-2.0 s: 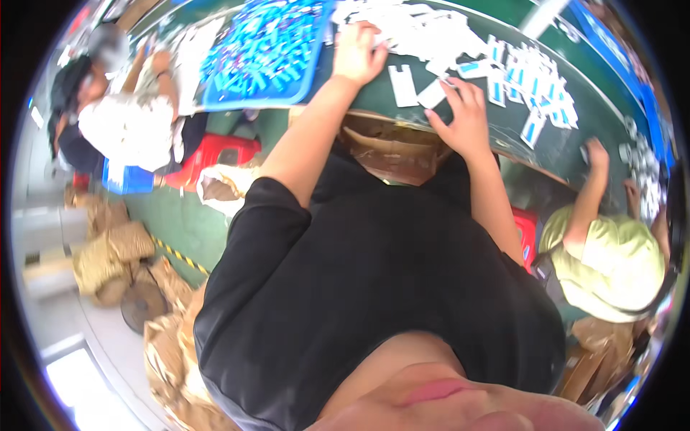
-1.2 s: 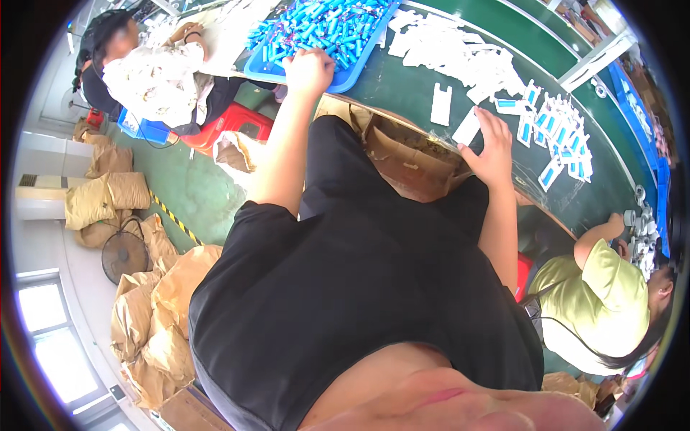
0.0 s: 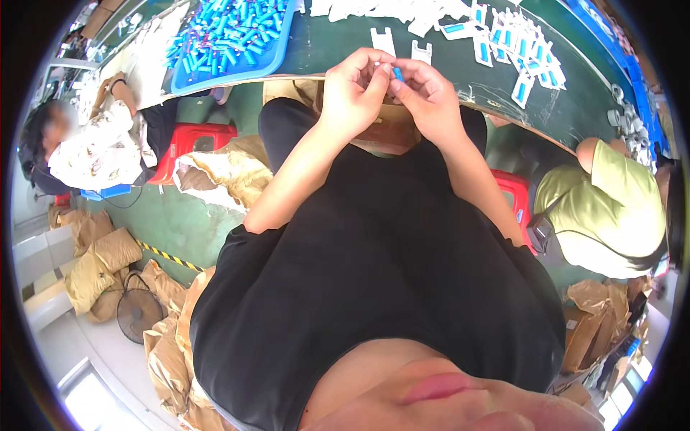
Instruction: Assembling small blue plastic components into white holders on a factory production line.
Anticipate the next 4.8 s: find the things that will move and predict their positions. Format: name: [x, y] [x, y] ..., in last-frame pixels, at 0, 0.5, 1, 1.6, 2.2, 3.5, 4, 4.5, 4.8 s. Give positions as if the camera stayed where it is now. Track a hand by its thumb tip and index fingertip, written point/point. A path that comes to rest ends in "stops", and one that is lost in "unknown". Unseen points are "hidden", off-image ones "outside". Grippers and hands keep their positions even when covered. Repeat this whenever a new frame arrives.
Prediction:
white plastic holder: [422, 55] [422, 55] [422, 55] [422, 55] [429, 66] [518, 85] stops
blue cylindrical battery with wires: [397, 74] [397, 99] [418, 77] [430, 72] [435, 69] [523, 86] stops
blue cylindrical battery with wires: hidden hidden hidden hidden hidden hidden [375, 70] [400, 57] [394, 61]
left hand: [386, 67]/[392, 60] [397, 70]/[400, 61] [417, 89]/[414, 80] [419, 70]/[417, 69] [403, 72]/[404, 61] [254, 14]/[256, 15] [375, 46]/[376, 40] [374, 67]/[367, 54] [375, 72]/[370, 62]
right hand: [392, 83]/[388, 67] [405, 91]/[403, 82] [423, 73]/[424, 68] [429, 62]/[433, 59] [429, 72]/[433, 69] [405, 75]/[406, 45] [381, 72]/[377, 69] [389, 43]/[397, 41] [381, 50]/[394, 46]

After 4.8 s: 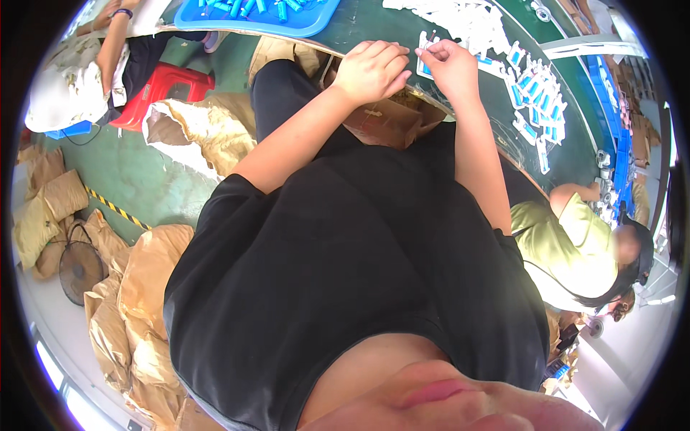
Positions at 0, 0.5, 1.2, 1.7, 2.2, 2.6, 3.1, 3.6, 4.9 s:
white plastic holder: [426, 57] [452, 86] [509, 122] stops
blue cylindrical battery with wires: [427, 68] [466, 92] [509, 127] stops
white plastic holder: hidden hidden hidden [437, 66] [432, 65] [428, 65] [424, 65] [415, 65] [404, 59]
blue cylindrical battery with wires: hidden hidden hidden hidden hidden hidden [464, 17] [452, 79] [410, 54]
left hand: [406, 72]/[404, 61] [388, 59]/[387, 37] outside [426, 82]/[439, 28] [415, 86]/[413, 79] [426, 73]/[424, 56] [404, 72]/[407, 70] [399, 65]/[401, 63] [390, 25]/[390, 25]
right hand: [416, 52]/[429, 52] [449, 88]/[457, 88] [474, 54]/[494, 45] [455, 74]/[454, 66] [384, 11]/[367, 4] [284, 19]/[287, 16] [482, 21]/[474, 17] [445, 83]/[452, 73] [410, 68]/[411, 53]

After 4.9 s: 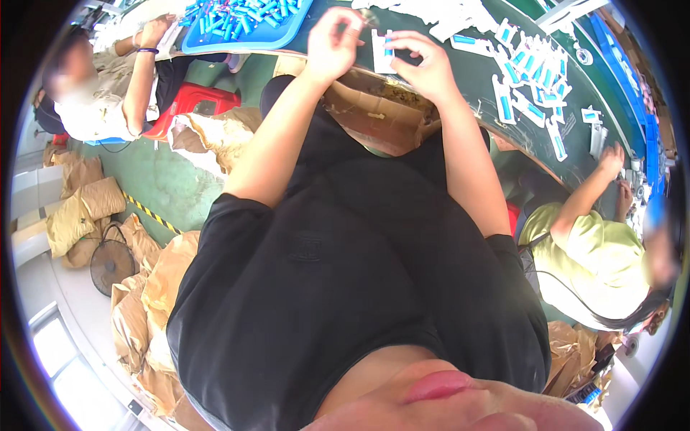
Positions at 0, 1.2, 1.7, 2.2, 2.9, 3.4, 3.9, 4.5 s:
white plastic holder: [383, 53] [527, 110] hidden hidden hidden hidden hidden hidden
blue cylindrical battery with wires: [388, 47] [531, 111] hidden hidden hidden hidden hidden hidden
white holder with blue battery fitted: [471, 44] [471, 44] [471, 44] [470, 45] [515, 75] [521, 72] hidden hidden
left hand: [359, 22]/[359, 22] [359, 121]/[360, 118] [364, 153]/[357, 147] [376, 145]/[362, 141] [378, 144]/[362, 140] [374, 88]/[369, 88] [376, 19]/[371, 7] [389, 19]/[381, 10]
right hand: [391, 60]/[388, 46] [517, 103]/[534, 94] [529, 106]/[533, 89] [474, 45]/[499, 28] [521, 80]/[528, 70] [525, 83]/[523, 68] [349, 13]/[333, 2] [295, 14]/[297, 8]

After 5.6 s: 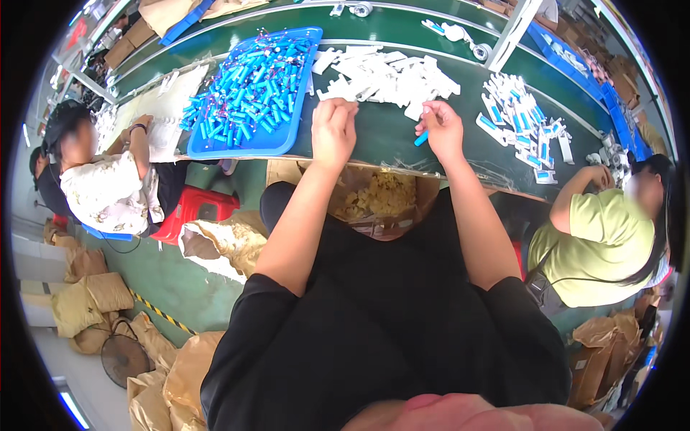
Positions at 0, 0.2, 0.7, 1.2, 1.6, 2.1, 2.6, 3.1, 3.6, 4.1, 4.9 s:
white plastic holder: hidden [389, 131] [394, 141] [395, 142] [393, 141] [395, 140] [466, 137] hidden hidden hidden hidden
blue cylindrical battery with wires: [422, 138] [420, 142] [419, 135] [426, 137] [424, 135] [399, 141] [470, 142] hidden hidden hidden hidden
white plastic holder: hidden hidden hidden hidden hidden hidden hidden hidden [345, 113] [368, 139] [364, 140]
blue cylindrical battery with wires: hidden hidden hidden hidden hidden hidden hidden hidden [285, 94] [336, 118] [407, 160]
left hand: [355, 114]/[358, 108] [397, 156]/[403, 151] [387, 147]/[385, 149] [383, 144]/[384, 143] [390, 136]/[391, 130] [362, 188]/[367, 189] [372, 187]/[371, 186] [354, 120]/[345, 100] [352, 129]/[347, 128] [352, 142]/[355, 140] [356, 138]/[358, 135]
right hand: [424, 108]/[420, 106] [429, 108]/[426, 107] [416, 149]/[430, 136] [420, 142]/[429, 131] [422, 144]/[422, 127] [399, 155]/[399, 139] [459, 148]/[473, 132] [280, 117]/[271, 108] [296, 75]/[296, 77] [412, 114]/[418, 113] [396, 172]/[392, 152]

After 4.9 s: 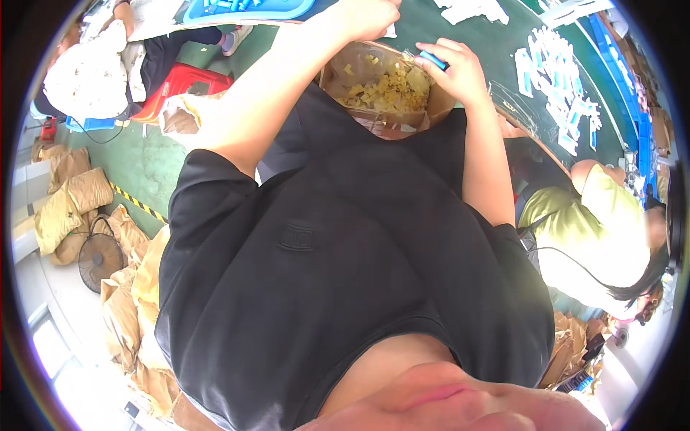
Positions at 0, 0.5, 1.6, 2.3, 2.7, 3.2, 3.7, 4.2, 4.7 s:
white plastic holder: [390, 27] [383, 18] [476, 53] hidden hidden hidden hidden hidden hidden
blue cylindrical battery with wires: [433, 60] [453, 43] [475, 60] hidden hidden hidden hidden hidden hidden
white plastic holder: hidden hidden hidden hidden hidden outside [410, 35] [406, 38] [405, 34]
blue cylindrical battery with wires: hidden hidden hidden hidden hidden outside [465, 47] [456, 46] [463, 51]
left hand: [382, 22]/[385, 21] [377, 8]/[373, 6] [387, 57]/[391, 54] [392, 26]/outside [374, 31]/outside [382, 28]/[384, 4] [404, 36]/[404, 32] [396, 35]/[394, 34] [400, 29]/[404, 22]
right hand: [418, 68]/[418, 47] [447, 51]/[451, 30] [469, 66]/[477, 53] outside outside outside [445, 39]/[448, 35] [461, 66]/[446, 41] [466, 67]/[454, 41]

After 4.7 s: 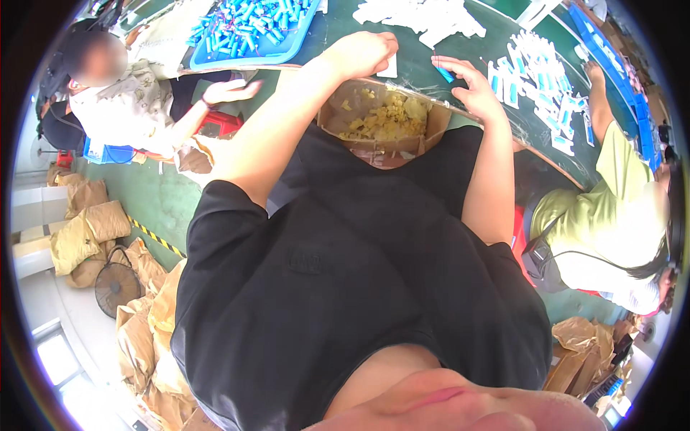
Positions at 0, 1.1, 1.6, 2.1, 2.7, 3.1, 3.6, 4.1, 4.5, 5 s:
white plastic holder: [388, 65] [392, 61] [449, 69] [469, 61] hidden hidden hidden hidden hidden hidden
blue cylindrical battery with wires: [444, 72] [396, 63] [454, 75] hidden hidden hidden hidden hidden hidden hidden
white plastic holder: hidden hidden hidden hidden hidden hidden [387, 22] [395, 65] stops
blue cylindrical battery with wires: hidden hidden hidden hidden hidden hidden [388, 29] [427, 67] [423, 65] [416, 65]
left hand: [383, 60]/[387, 53] [349, 75]/[348, 75] [360, 125]/[362, 121] [372, 133]/[374, 130] [388, 24]/[376, 4] [379, 25]/[381, 8] [379, 33]/[379, 28] [387, 72]/[389, 69] [383, 69]/[385, 67] [378, 65]/[381, 60]
right hand: [450, 87]/[434, 64] [398, 73]/[389, 57] [454, 86]/[455, 71] [454, 80]/[459, 70] [372, 27]/[365, 20] [270, 49]/[272, 40] outside [433, 55]/[446, 41] [427, 73]/[428, 63] [419, 82]/[417, 68]

